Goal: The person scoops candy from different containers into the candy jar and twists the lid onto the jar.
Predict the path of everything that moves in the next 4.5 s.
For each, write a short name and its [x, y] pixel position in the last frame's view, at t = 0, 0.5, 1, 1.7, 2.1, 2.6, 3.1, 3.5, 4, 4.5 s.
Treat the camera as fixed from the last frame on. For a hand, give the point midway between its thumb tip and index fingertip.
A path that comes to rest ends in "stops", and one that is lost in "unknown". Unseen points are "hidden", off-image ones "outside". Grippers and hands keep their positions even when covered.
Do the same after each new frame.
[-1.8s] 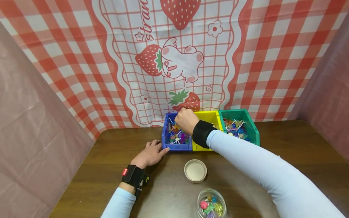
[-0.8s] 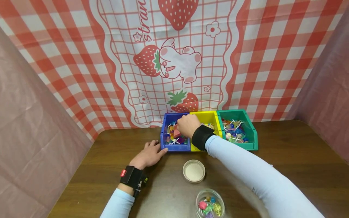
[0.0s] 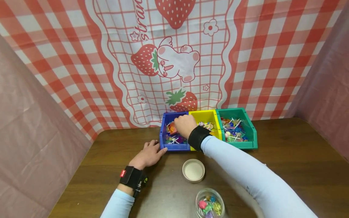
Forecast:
pink plastic scoop: [173, 129] [171, 128] [171, 128] [171, 134] [172, 134] [172, 132] [172, 134] stops

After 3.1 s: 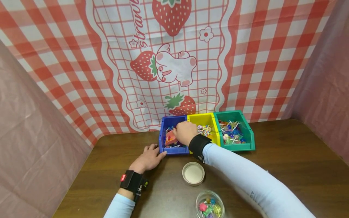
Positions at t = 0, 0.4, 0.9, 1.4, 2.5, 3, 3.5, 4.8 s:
pink plastic scoop: [171, 137] [170, 138] [171, 138] [170, 139] [171, 135] [173, 133] [177, 130] [198, 169]
scoopful of orange and pink lollipops: hidden hidden hidden hidden [169, 136] [172, 134] [176, 131] [201, 169]
right hand: [180, 130] [179, 130] [180, 130] [179, 130] [182, 128] [185, 128] [191, 127] [212, 159]

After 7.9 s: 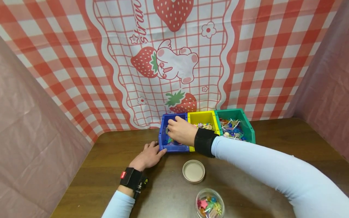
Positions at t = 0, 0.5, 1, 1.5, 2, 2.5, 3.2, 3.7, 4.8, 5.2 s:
pink plastic scoop: [179, 133] [178, 136] [177, 139] [174, 137] [171, 137] [170, 137] [170, 137] [170, 139] [171, 139] [170, 135]
right hand: [175, 133] [178, 130] [181, 130] [178, 130] [176, 131] [179, 130] [178, 130] [176, 131] [178, 131] [180, 128]

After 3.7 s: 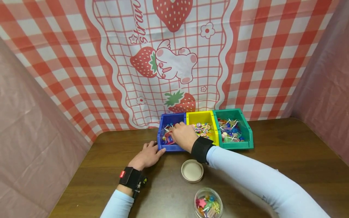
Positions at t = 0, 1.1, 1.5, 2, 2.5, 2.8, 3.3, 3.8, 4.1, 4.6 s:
pink plastic scoop: [169, 139] [170, 139] [169, 135] [170, 132] [169, 134] [170, 133] [172, 130] [176, 127] [181, 128] [196, 142]
scoopful of blue, purple and yellow lollipops: hidden hidden [167, 136] [169, 134] [168, 136] [168, 135] [170, 131] [172, 128] [177, 130] [192, 143]
right hand: [174, 131] [177, 131] [179, 128] [179, 128] [179, 130] [180, 129] [184, 127] [190, 126] [195, 127] [210, 140]

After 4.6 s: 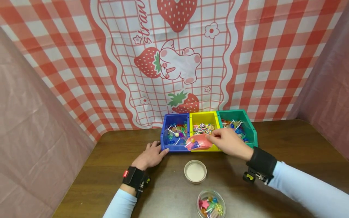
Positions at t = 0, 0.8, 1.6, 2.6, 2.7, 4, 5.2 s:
pink plastic scoop: [199, 142] [218, 183] [220, 190] [220, 188] [220, 184] hidden [209, 134]
scoopful of blue, purple and yellow lollipops: [195, 144] [216, 187] [220, 191] hidden hidden hidden hidden
right hand: [213, 140] [229, 174] [229, 183] [229, 184] [230, 179] [212, 127] [214, 128]

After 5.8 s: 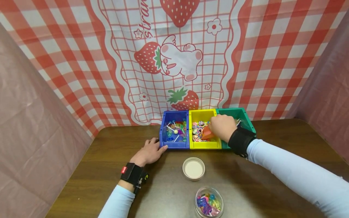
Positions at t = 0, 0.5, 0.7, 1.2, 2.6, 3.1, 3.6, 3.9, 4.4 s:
pink plastic scoop: [207, 133] [200, 130] [201, 130] [203, 129] [203, 136] [202, 135] [203, 132] [204, 128] [206, 123]
scoopful of striped swirl lollipops: hidden hidden hidden hidden [198, 137] [198, 136] [198, 132] [198, 129] [200, 121]
right hand: [215, 126] [208, 127] [208, 127] [213, 126] [212, 136] [213, 136] [214, 133] [216, 131] [220, 125]

